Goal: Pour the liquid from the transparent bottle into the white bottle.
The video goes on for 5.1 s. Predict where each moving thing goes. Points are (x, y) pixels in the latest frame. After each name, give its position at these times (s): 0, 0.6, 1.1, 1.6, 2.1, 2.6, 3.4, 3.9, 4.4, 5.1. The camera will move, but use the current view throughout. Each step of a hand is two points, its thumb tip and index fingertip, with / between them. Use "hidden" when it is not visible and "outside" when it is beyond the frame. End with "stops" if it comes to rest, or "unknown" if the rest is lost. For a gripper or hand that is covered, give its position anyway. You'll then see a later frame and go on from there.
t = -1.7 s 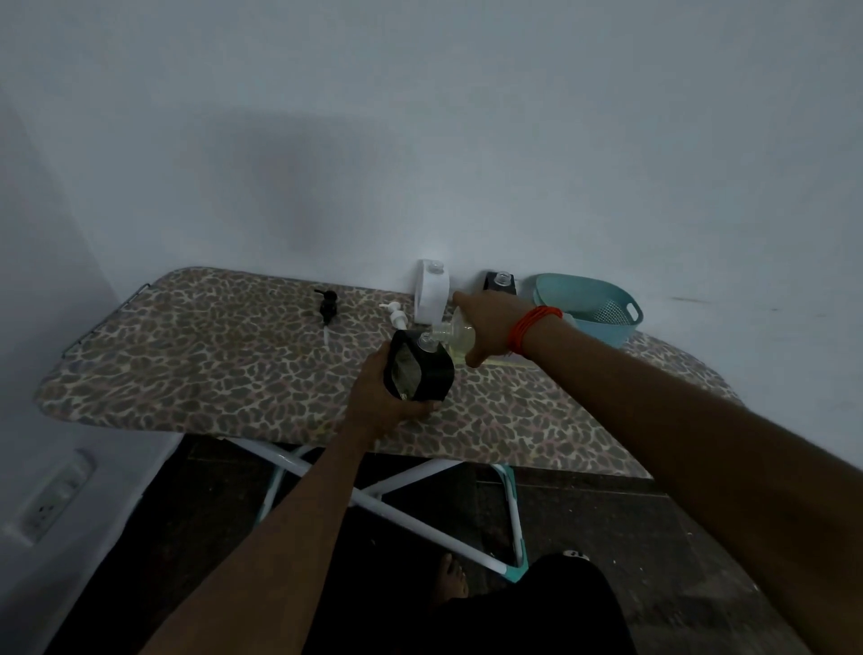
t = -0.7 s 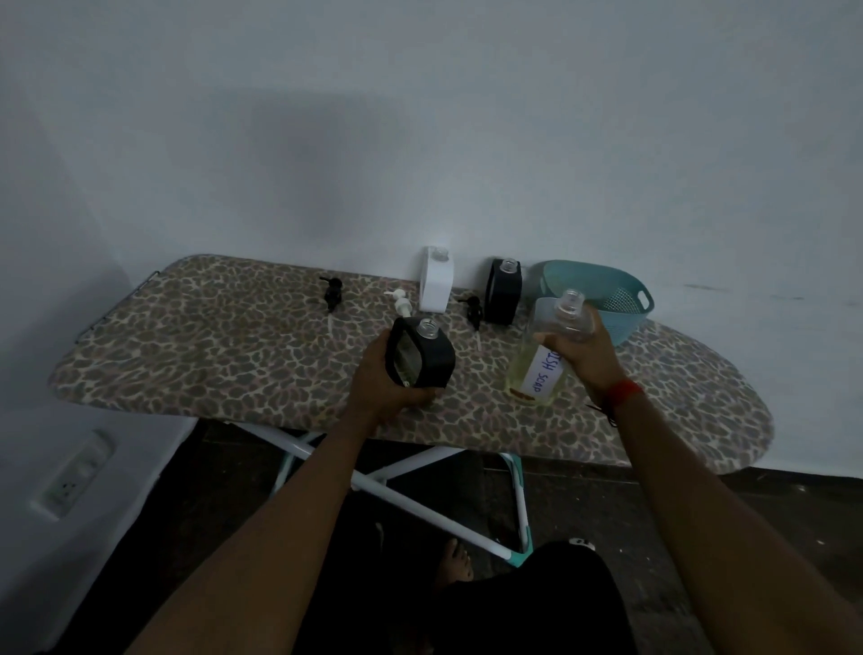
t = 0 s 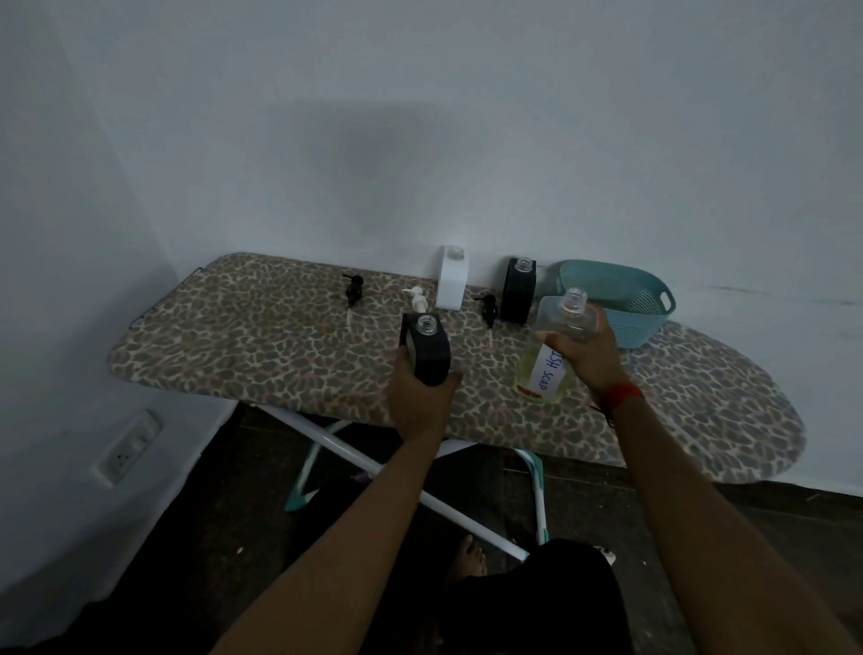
transparent dish soap bottle: (556, 348) (557, 347) (557, 343) (557, 344) (558, 343) (556, 345) (557, 347) (537, 342) (501, 319) (487, 314)
black square bottle: (426, 348) (389, 271) (384, 264) (383, 272) stops
white square bottle: (452, 278) (452, 278) (452, 278) (452, 278) (453, 265) (448, 351) (454, 351) (430, 347) stops
left hand: (461, 373)/(416, 350) (411, 294)/(382, 281) (404, 279)/(377, 273) (427, 287)/(386, 273) (472, 277)/(447, 268) (434, 345)/(438, 319) (491, 387)/(421, 343) (445, 386)/(415, 330) (440, 381)/(416, 324) (440, 380)/(416, 318)
right hand: (539, 337)/(565, 308) (542, 335)/(566, 307) (542, 335)/(568, 307) (543, 335)/(570, 305) (542, 336)/(566, 308) (541, 337)/(564, 310) (540, 337)/(567, 308) (515, 335)/(539, 308) (481, 341)/(482, 296) (477, 342)/(468, 292)

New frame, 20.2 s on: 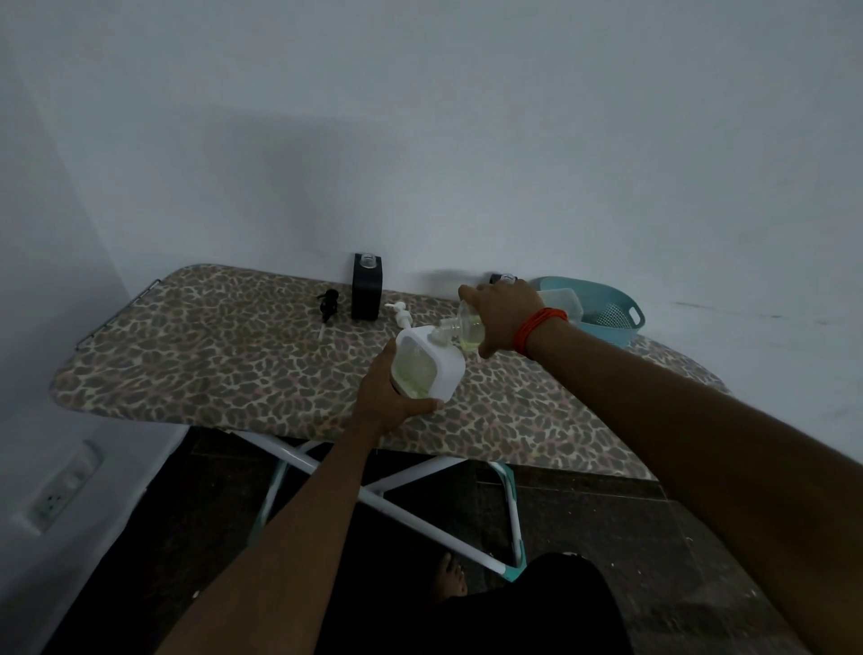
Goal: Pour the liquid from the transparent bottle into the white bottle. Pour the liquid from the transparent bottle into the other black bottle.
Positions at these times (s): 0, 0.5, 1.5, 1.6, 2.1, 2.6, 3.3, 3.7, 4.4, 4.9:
transparent dish soap bottle: (495, 320) (496, 319) (496, 319) (495, 319) (494, 319) (496, 324) (528, 344) (541, 357) stops
white square bottle: (427, 363) (428, 364) (428, 364) (427, 364) (427, 364) (427, 364) (427, 362) (425, 364) (419, 360) (439, 275)
left hand: (440, 405)/(395, 343) (441, 404)/(395, 343) (444, 401)/(398, 342) (443, 401)/(398, 342) (444, 402)/(399, 340) (444, 403)/(404, 340) (443, 405)/(407, 341) (446, 402)/(412, 342) (455, 383)/(414, 368) (461, 299)/(439, 290)
right hand: (481, 358)/(467, 299) (480, 358)/(466, 299) (481, 357)/(467, 297) (481, 357)/(467, 298) (480, 355)/(466, 299) (478, 356)/(467, 300) (510, 335)/(534, 313) (526, 346)/(553, 321) stops

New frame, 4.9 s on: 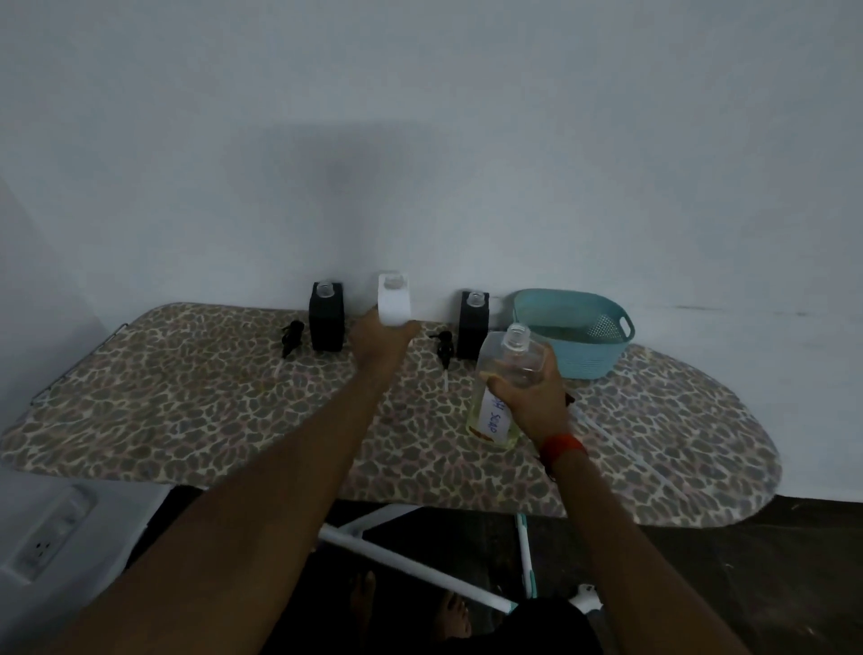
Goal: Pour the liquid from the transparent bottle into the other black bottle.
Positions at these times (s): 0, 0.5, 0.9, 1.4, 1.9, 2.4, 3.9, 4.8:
transparent dish soap bottle: (504, 386) (504, 384) (505, 385) (504, 385) (504, 385) (504, 385) (440, 355) (433, 366)
white square bottle: (394, 300) (400, 313) (399, 320) stops
black square bottle: (472, 323) (472, 323) (472, 323) (473, 317) (399, 392) (400, 394) (368, 404) (374, 403)
left hand: (418, 325)/(396, 316) (421, 340)/(397, 330) (484, 321)/(452, 317) (474, 321)/(456, 314) (383, 391)/(385, 356) (441, 412)/(356, 393) (392, 443)/(367, 369) (392, 439)/(356, 370)
right hand: (486, 377)/(515, 348) (485, 375)/(514, 345) (484, 374)/(514, 346) (485, 376)/(513, 347) (486, 375)/(514, 345) (489, 376)/(515, 346) (426, 383)/(428, 332) (434, 398)/(423, 345)

